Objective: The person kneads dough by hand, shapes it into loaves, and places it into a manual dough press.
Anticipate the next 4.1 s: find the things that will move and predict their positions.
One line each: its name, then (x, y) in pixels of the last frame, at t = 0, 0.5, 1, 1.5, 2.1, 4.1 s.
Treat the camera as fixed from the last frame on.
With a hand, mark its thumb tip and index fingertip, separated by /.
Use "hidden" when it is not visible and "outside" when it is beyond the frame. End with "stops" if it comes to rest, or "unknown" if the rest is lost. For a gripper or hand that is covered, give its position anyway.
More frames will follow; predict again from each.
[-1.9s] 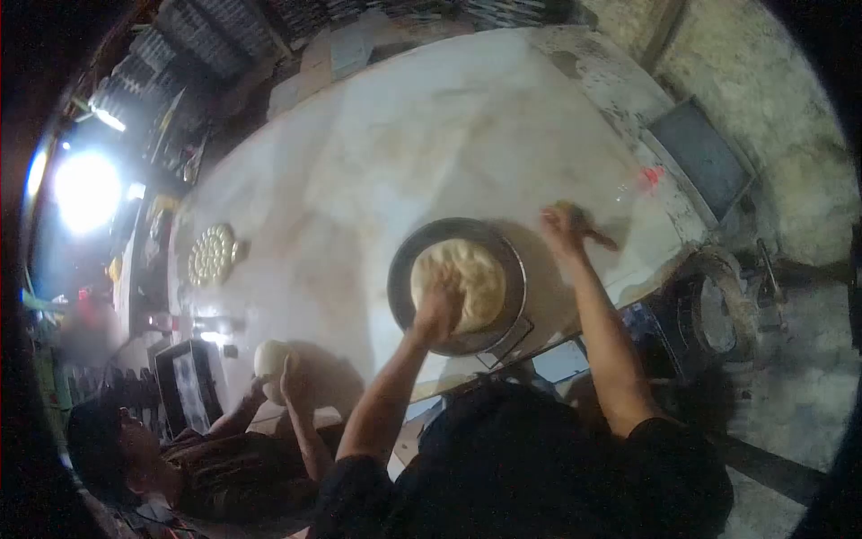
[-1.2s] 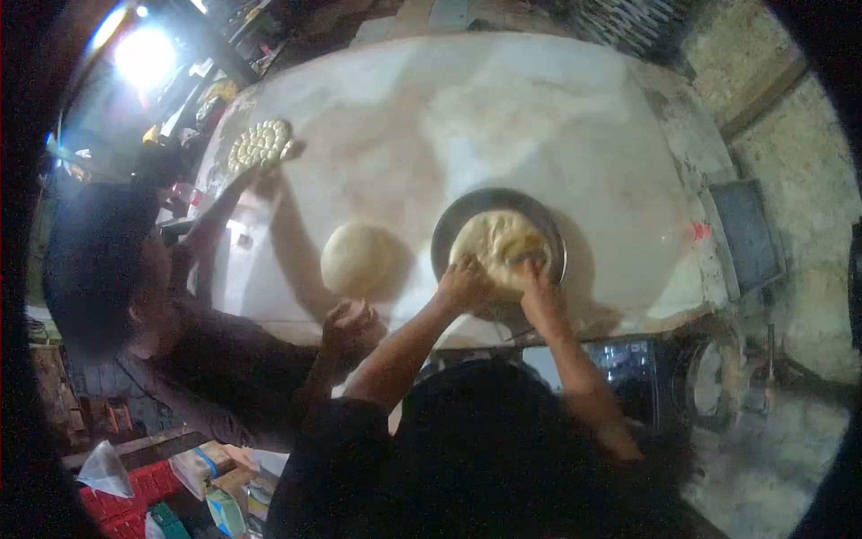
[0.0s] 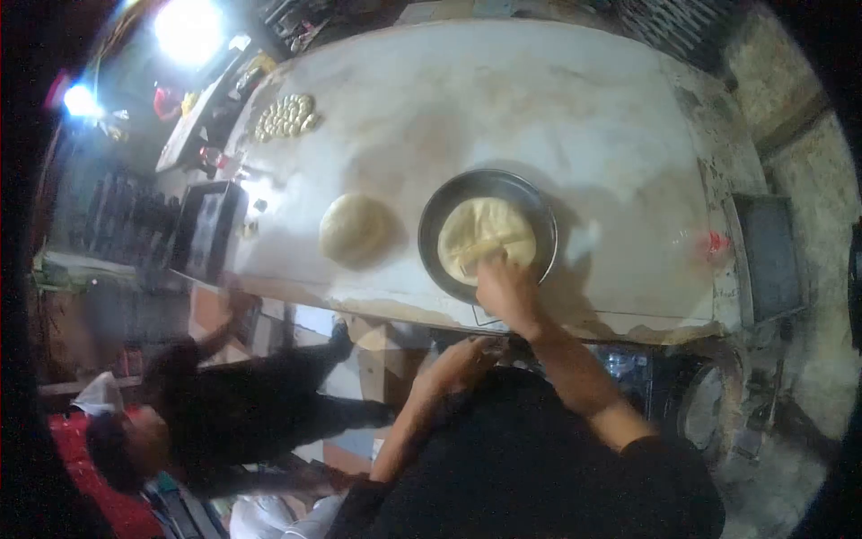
round metal pan: (488, 236) (488, 236) (488, 236) (504, 311) (571, 409) hidden
pastry brush: (485, 260) (513, 258) (614, 262) stops
flat round of dough: (486, 239) (486, 239) (486, 239) (503, 314) (567, 412) hidden
left hand: (492, 354)/(493, 345) (466, 332)/(463, 316) (408, 282)/(413, 290) (437, 328)/(438, 336) (571, 384)/(561, 375) (750, 402)/(755, 388)
right hand: (488, 273)/(489, 267) (523, 262)/(521, 261) (546, 283)/(554, 290) (548, 376)/(539, 377) (551, 457)/(547, 448) unknown

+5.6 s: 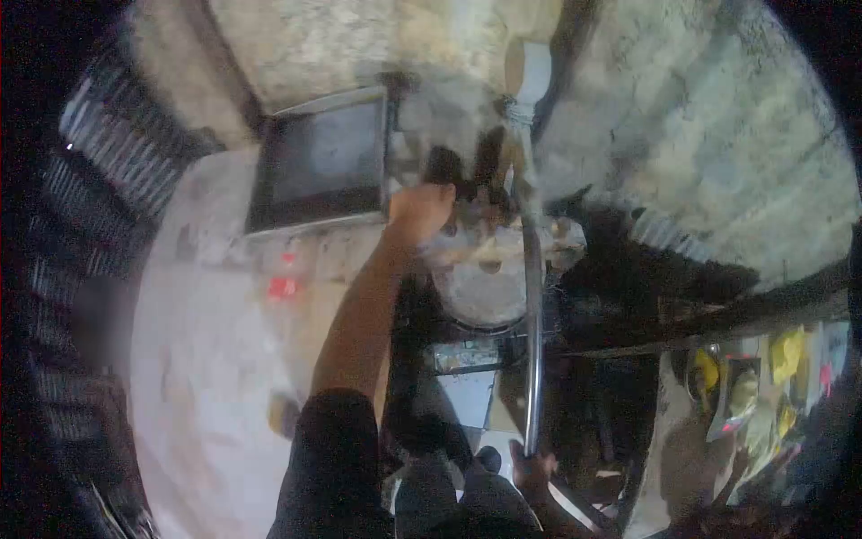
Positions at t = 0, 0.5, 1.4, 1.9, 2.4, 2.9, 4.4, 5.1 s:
round metal pan: hidden hidden hidden hidden hidden hidden (511, 354) (219, 502)
flat round of dough: hidden hidden hidden hidden hidden hidden (499, 366) (295, 472)
long metal press lever: (533, 317) (541, 331) (536, 295) (546, 313) (632, 247) (580, 33) hidden hidden
left hand: (459, 194)/(441, 194) (559, 385)/(547, 387) (546, 389)/(536, 376) (440, 240)/(440, 235) (458, 167)/(450, 169) (464, 155)/(459, 162) (463, 357)/(458, 364) (239, 475)/(237, 448)
right hand: (514, 443)/(525, 427) (519, 441)/(519, 433) (513, 447)/(518, 435) (516, 450)/(524, 442) (710, 455)/(718, 453) unknown

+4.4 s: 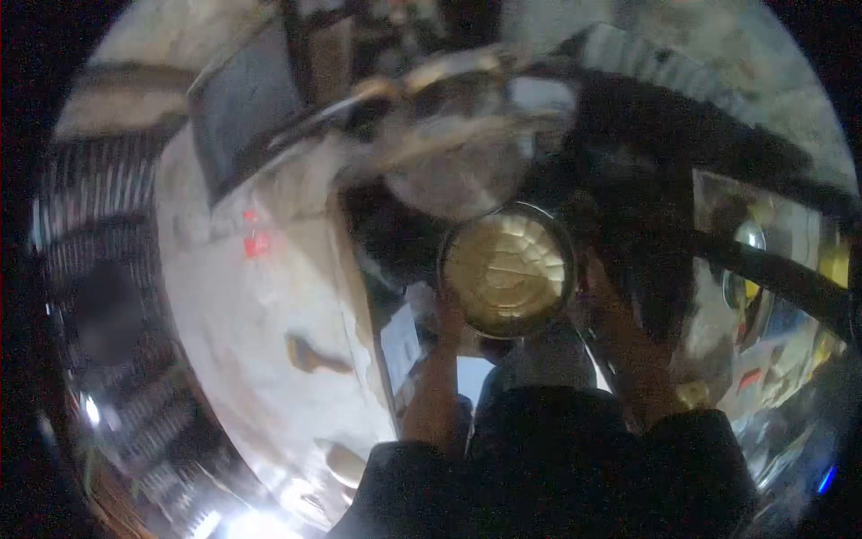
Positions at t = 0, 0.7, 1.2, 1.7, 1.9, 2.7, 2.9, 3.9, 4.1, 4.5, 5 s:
round metal pan: (508, 269) (271, 434) (206, 419) (283, 364) (310, 345) (296, 385) (307, 378) (299, 374) (302, 365) (291, 338) (241, 303)
pastry brush: (315, 356) (315, 356) (315, 356) (315, 356) (315, 356) (322, 284) (288, 355) (334, 397) (309, 343) (311, 223) (320, 202)
flat round of dough: (505, 271) (335, 400) (271, 445) (291, 459) stops
left hand: (451, 284)/(449, 288) (276, 452)/(269, 429) (292, 478)/(286, 470) (342, 491)/(338, 479) (316, 492)/(313, 479) (342, 392)/(339, 410) (359, 401)/(349, 413) (353, 405)/(340, 405) (355, 398)/(344, 399) (350, 372)/(336, 372) (389, 495)/(396, 489)
right hand: (584, 252)/(578, 260) outside/(317, 536) (198, 486)/(208, 489) (262, 384)/(274, 398) (314, 344)/(318, 332) (317, 291)/(316, 274) (285, 365)/(278, 354) (327, 411)/(325, 410) (291, 353)/(294, 352) (288, 203)/(298, 211) (304, 463)/(313, 455)

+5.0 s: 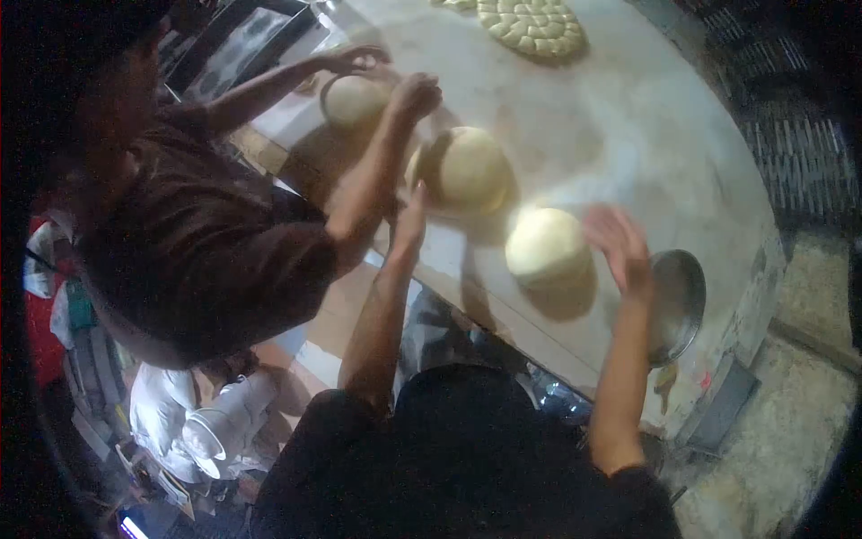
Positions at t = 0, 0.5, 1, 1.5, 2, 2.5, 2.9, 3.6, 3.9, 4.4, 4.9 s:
large dough ball: (462, 170) (438, 204) (560, 413) outside (688, 516) (639, 492) (669, 444) (644, 310) (639, 308) (623, 341) (622, 352)
left hand: (420, 188)/(407, 183) (399, 187)/(432, 184) (558, 406)/(580, 398) outside outside (668, 495)/(677, 487) (711, 475)/(720, 457) (602, 346)/(604, 325) (657, 285)/(661, 273) (625, 320)/(613, 310) (602, 333)/(589, 319)
right hand: (627, 217)/(605, 208) (438, 184)/(450, 182) (624, 354)/(619, 337) outside outside/(730, 522) (678, 494)/(679, 486) (720, 451)/(717, 449) (619, 366)/(620, 361) (669, 324)/(666, 310) (635, 338)/(632, 323) (660, 360)/(649, 343)

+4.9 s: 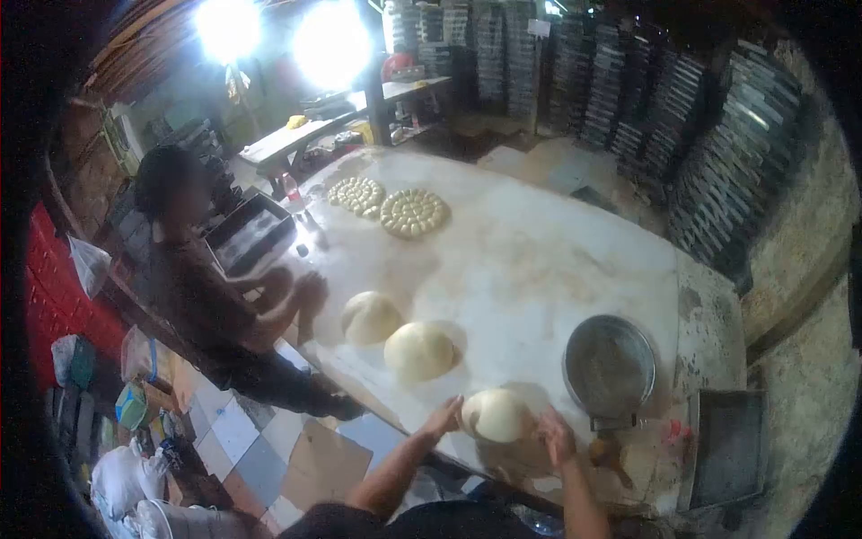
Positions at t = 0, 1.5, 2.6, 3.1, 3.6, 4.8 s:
round metal pan: (609, 367) (609, 367) (609, 367) (612, 360) (584, 369) (529, 398)
large dough ball: (497, 415) (500, 431) (550, 417) (616, 359) (582, 373) (526, 401)
left hand: (460, 395)/(464, 399) (496, 410)/(492, 400) (515, 360)/(523, 351) (567, 386)/(566, 373) (534, 384)/(533, 370) (535, 414)/(536, 379)
right hand: (552, 415)/(543, 410) (519, 420)/(516, 413) (570, 443)/(582, 421) (600, 379)/(614, 356) (620, 402)/(626, 396) (525, 401)/(540, 379)

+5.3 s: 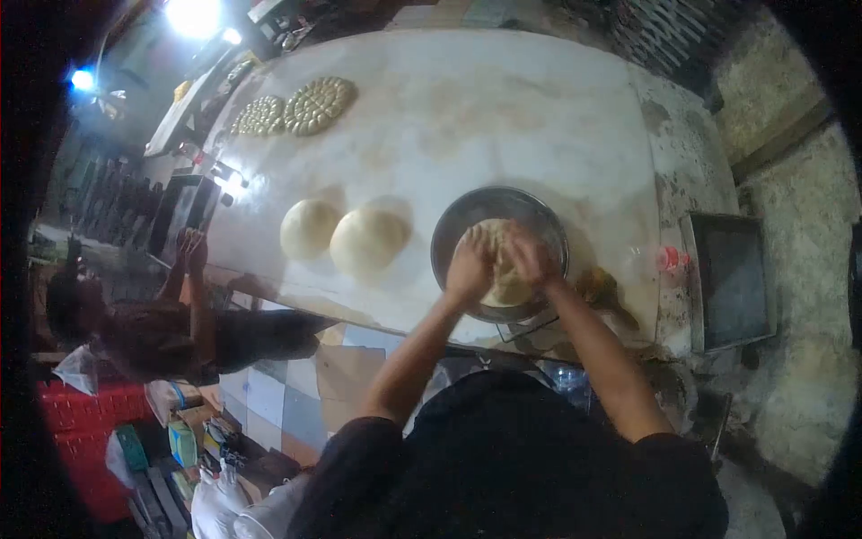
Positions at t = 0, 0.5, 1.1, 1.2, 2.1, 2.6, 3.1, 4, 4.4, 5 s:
round metal pan: (500, 253) (500, 253) (500, 253) (500, 253) (500, 253) (500, 253) (500, 253) (509, 249) (489, 308) (520, 451)
pastry brush: (605, 294) (605, 294) (615, 286) (610, 274) (456, 270) (526, 268) (506, 238) (600, 278) stops
large dough ball: (501, 261) (499, 256) (501, 256) (500, 256) (496, 252) (496, 252) (496, 252) (508, 251) (488, 311) (522, 453)
left hand: (489, 256)/(483, 231) (505, 264)/(492, 238) (522, 305)/(511, 290) (512, 322)/(500, 284) (434, 327)/(439, 314) (529, 349)/(522, 320) (541, 321)/(519, 290) (438, 299)/(426, 263) (415, 329)/(397, 319) (494, 414)/(493, 403)
right hand: (509, 245)/(505, 230) (503, 214)/(500, 219) (611, 312)/(620, 300) (608, 298)/(617, 283) (462, 279)/(467, 269) (534, 274)/(528, 277) (510, 238)/(511, 233) (557, 287)/(561, 293) (522, 378)/(511, 374) (506, 516)/(501, 512)

